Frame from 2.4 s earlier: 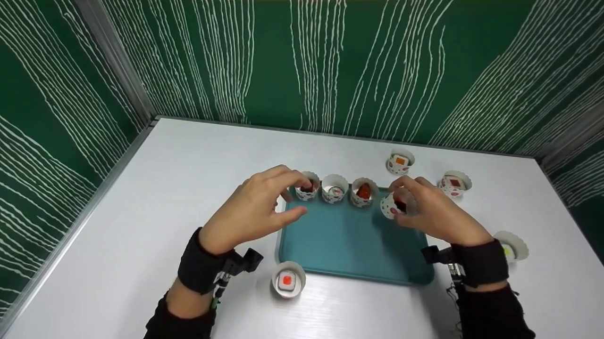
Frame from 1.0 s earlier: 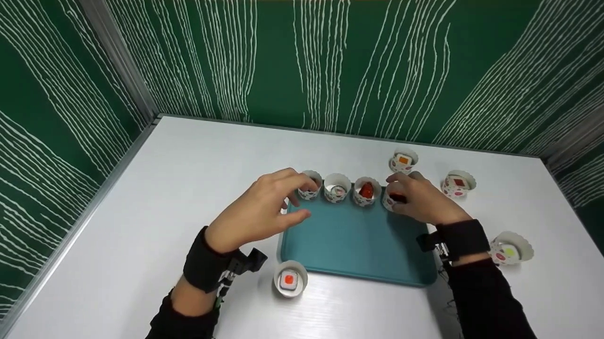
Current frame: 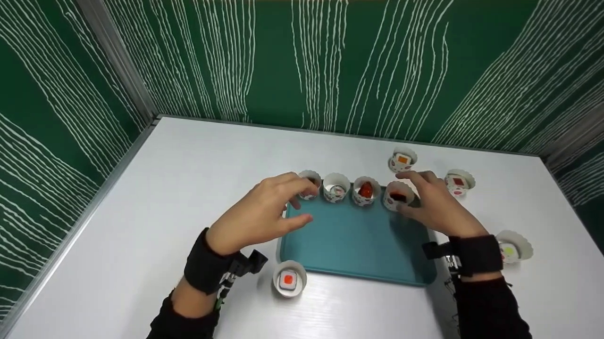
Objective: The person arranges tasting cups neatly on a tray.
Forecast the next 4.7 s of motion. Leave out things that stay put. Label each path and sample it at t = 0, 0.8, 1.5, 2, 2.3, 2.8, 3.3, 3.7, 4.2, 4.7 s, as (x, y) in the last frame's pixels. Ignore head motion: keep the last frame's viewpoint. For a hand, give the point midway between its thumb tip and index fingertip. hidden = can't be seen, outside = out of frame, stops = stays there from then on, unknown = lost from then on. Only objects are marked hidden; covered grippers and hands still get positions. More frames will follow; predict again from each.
left hand: (327, 207) (337, 220) (320, 254) (310, 282) (308, 281) (309, 281) (311, 281) (309, 283) stops
right hand: (407, 189) (418, 191) (428, 190) (425, 191) (424, 191) (423, 193) (422, 193) stops

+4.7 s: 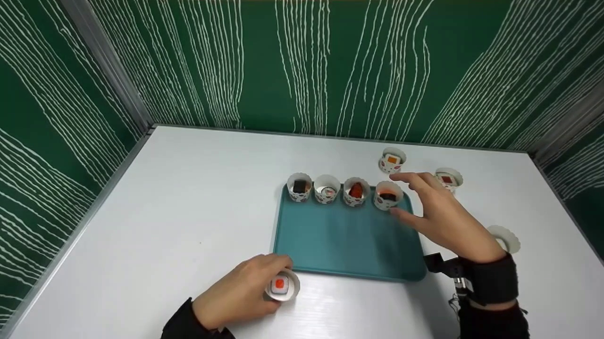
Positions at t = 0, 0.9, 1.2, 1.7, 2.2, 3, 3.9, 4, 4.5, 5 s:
patterned paper cup with red-dot white sushi: (282, 284) (290, 255) (299, 241) (316, 224) (326, 214) (341, 203) (354, 202) (356, 202) (365, 205) (367, 207)
left hand: (297, 286) (308, 258) (317, 243) (331, 227) (341, 217) (354, 206) (364, 205) (366, 205) (374, 207) (378, 207)
right hand: (404, 193) (405, 193) (406, 194) (407, 193) (406, 194) (403, 195) (388, 201) (387, 202) (381, 206) (378, 207)

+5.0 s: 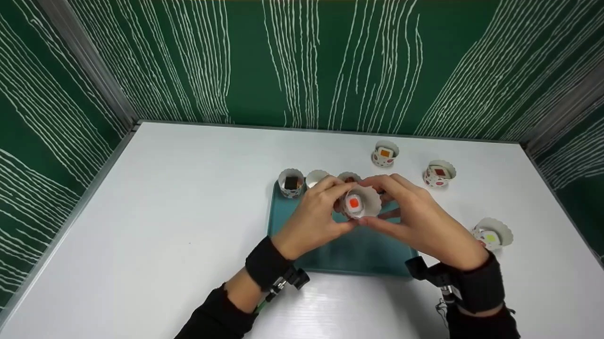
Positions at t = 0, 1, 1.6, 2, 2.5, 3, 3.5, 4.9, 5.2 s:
patterned paper cup with red-dot white sushi: (361, 202) (362, 203) (364, 205) (363, 207) (358, 209) (322, 216) (296, 222) (285, 227) (285, 226)
left hand: (371, 202) (360, 204) (364, 208) (357, 204) (306, 169) (286, 163) (287, 165) (292, 169) (295, 170)
right hand: (371, 202) (371, 200) (370, 201) (368, 204) (364, 206) (330, 214) (304, 222) (291, 226) (293, 224)

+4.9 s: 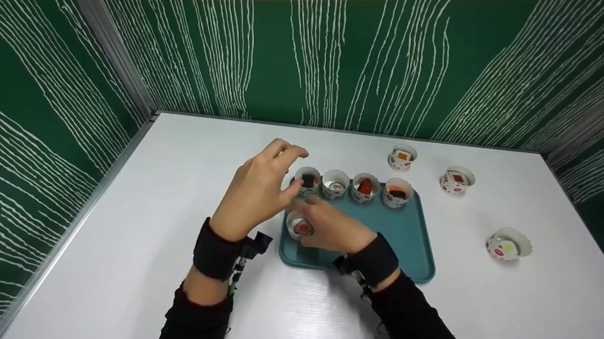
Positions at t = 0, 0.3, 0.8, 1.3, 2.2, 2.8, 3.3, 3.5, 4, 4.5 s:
left hand: (314, 167) (317, 168) (319, 171) (328, 177) (353, 192) (401, 169) (424, 149) (426, 148) (430, 147) (428, 158)
right hand: (307, 224) (309, 222) (308, 218) (326, 220) (415, 203) (469, 199) (485, 198) (489, 198) stops

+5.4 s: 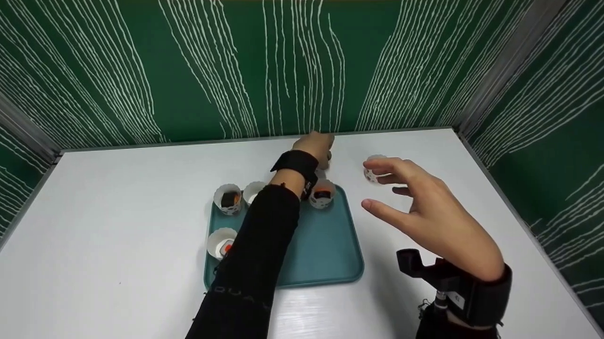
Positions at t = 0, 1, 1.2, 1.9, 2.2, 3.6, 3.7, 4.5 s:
patterned paper cup with orange-square sushi: (324, 158) (320, 155) (318, 155) (300, 168) (292, 182) (285, 213) (287, 213) (289, 206)
left hand: (341, 155) (337, 153) (335, 154) (322, 168) (313, 178) (301, 207) (302, 208) (294, 204)
right hand: (374, 182) (368, 182) (367, 183) (358, 183) (354, 183) (308, 213) stops

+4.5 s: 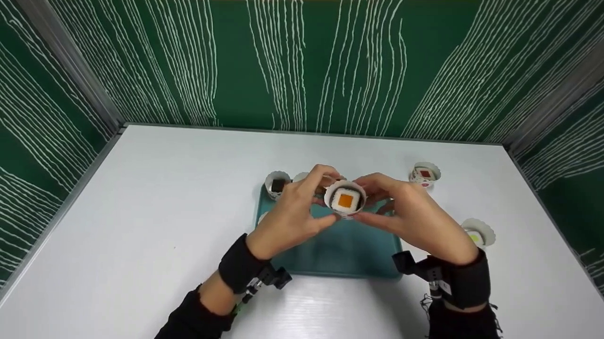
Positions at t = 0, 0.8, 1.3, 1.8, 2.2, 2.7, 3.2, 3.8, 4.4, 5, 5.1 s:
patterned paper cup with orange-square sushi: (345, 199) (354, 195) (357, 198) (357, 200) (355, 201) (351, 207) (336, 214) (325, 221) (315, 229) (309, 231) (309, 231)
left hand: (353, 196) (355, 198) (357, 199) (355, 201) (354, 205) (337, 193) (313, 177) (304, 173) stops
right hand: (363, 203) (366, 197) (365, 198) (361, 200) (357, 203) (354, 207) (341, 212) (329, 220) (320, 228) (316, 227) (315, 227)

